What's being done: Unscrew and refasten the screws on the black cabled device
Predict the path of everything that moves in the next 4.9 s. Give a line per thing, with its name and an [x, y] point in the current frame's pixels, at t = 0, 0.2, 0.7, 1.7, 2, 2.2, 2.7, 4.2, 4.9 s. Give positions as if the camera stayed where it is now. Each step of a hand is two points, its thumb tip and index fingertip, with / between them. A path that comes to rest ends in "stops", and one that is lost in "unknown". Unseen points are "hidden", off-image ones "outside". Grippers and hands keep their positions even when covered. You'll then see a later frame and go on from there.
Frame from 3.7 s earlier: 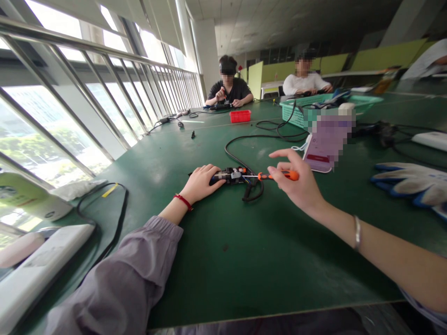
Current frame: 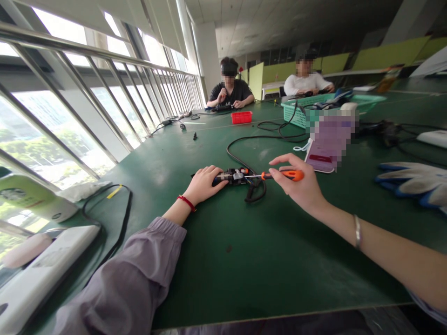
orange and black screwdriver: [277, 175] [273, 166] [275, 168] [276, 174] stops
right hand: [270, 172]/[273, 168] [271, 174]/[280, 152] [269, 174]/[276, 153] [270, 174]/[274, 160] [270, 172]/[275, 158] [270, 174]/[274, 160] [271, 172]/[271, 171] [268, 175]/[283, 145] [269, 171]/[272, 164]

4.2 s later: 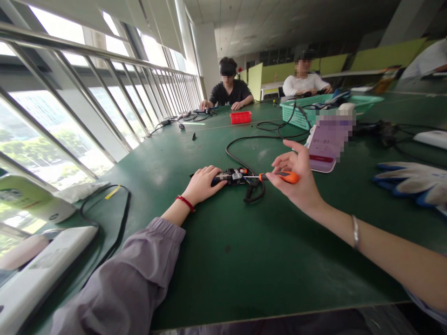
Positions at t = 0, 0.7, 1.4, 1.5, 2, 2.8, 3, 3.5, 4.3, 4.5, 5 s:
right hand: [267, 175]/[281, 145] [268, 172]/[270, 165] [269, 175]/[270, 170] [268, 176]/[269, 171] [273, 168]/[268, 169] [273, 168]/[272, 162] [274, 167]/[273, 162] [268, 176]/[271, 159] [267, 177]/[272, 159] [267, 174]/[266, 170] [269, 174]/[273, 160]

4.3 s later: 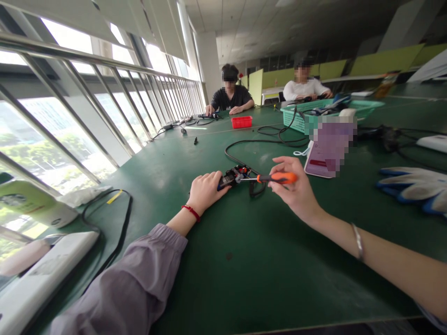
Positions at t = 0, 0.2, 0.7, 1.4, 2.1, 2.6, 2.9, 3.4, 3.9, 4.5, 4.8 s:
orange and black screwdriver: [272, 178] [273, 183] [273, 177] [274, 181] [273, 183] [255, 203] [255, 207] [256, 207] [255, 207] [270, 173] [267, 178]
black cabled device: [224, 181] [224, 181] [224, 180] [225, 181] [225, 180] [222, 179] [192, 175] [146, 180] [144, 178] [233, 180] [235, 182]
left hand: [228, 187]/[220, 182] [228, 187]/[220, 182] [228, 187]/[220, 181] [228, 186]/[220, 182] [228, 186]/[221, 180] [226, 183]/[220, 178] [197, 179]/[192, 176] [152, 180]/[144, 175] [150, 177]/[144, 171] [233, 185]/[233, 174] [214, 175]/[216, 170]
right hand: [269, 184]/[275, 165] [269, 180]/[268, 176] [272, 180]/[275, 166] [269, 180]/[271, 173] [269, 181]/[269, 176] [255, 218]/[246, 207] [255, 221]/[247, 212] [256, 222]/[247, 214] [256, 223]/[247, 212] [265, 185]/[257, 172] [265, 190]/[257, 176]

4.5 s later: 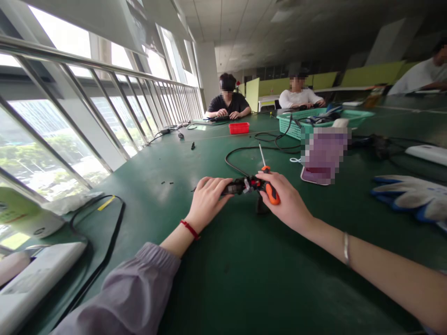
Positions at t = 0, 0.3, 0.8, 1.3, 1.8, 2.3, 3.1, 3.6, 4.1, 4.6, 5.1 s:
orange and black screwdriver: [268, 181] [265, 185] [264, 186] [265, 187] [272, 182] [268, 186] [254, 201] stops
left hand: [231, 192]/[231, 181] [211, 181]/[214, 176] [165, 187]/[172, 182] [164, 188]/[167, 190] [235, 215]/[239, 218] [221, 203]/[224, 203] [227, 192]/[229, 191] [228, 192]/[230, 191] [230, 195]/[231, 194] [231, 194]/[232, 195] [226, 192]/[230, 191]
right hand: [264, 193]/[255, 179] [263, 198]/[255, 183] [264, 201]/[253, 185] [265, 202]/[253, 186] [267, 197]/[259, 181] [265, 200]/[259, 189] [257, 216]/[246, 200] stops

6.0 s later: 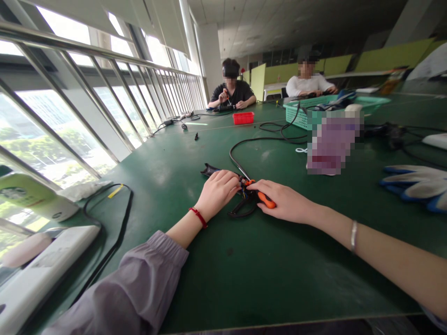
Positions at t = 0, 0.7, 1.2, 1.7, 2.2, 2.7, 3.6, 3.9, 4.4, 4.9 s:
orange and black screwdriver: [257, 191] [284, 167] [269, 146] [258, 131] [256, 134] [257, 134] [257, 139] [252, 138] [256, 142] [256, 148]
black cabled device: [230, 181] [229, 178] [232, 169] stops
left hand: [241, 187]/[238, 188] [233, 185]/[228, 172] [239, 173]/[231, 166] [240, 174]/[234, 165] [239, 174]/[233, 165] [239, 174]/[233, 165] [239, 175]/[233, 166] [239, 175]/[233, 165] [239, 175]/[237, 161] [240, 173]/[243, 166]
right hand: [260, 205]/[247, 191] [278, 167]/[287, 167] unknown

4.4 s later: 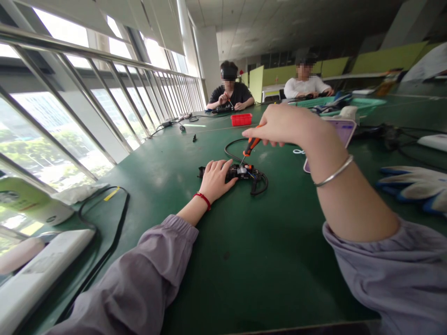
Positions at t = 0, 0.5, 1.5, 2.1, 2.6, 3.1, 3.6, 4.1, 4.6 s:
right hand: [244, 138]/[261, 136] [246, 142]/[267, 151] [245, 144]/[259, 149] [244, 141]/[244, 133] [239, 138]/[244, 137] [244, 135]/[244, 129] [244, 136]/[249, 136] [244, 142]/[246, 133] [246, 140]/[249, 137]

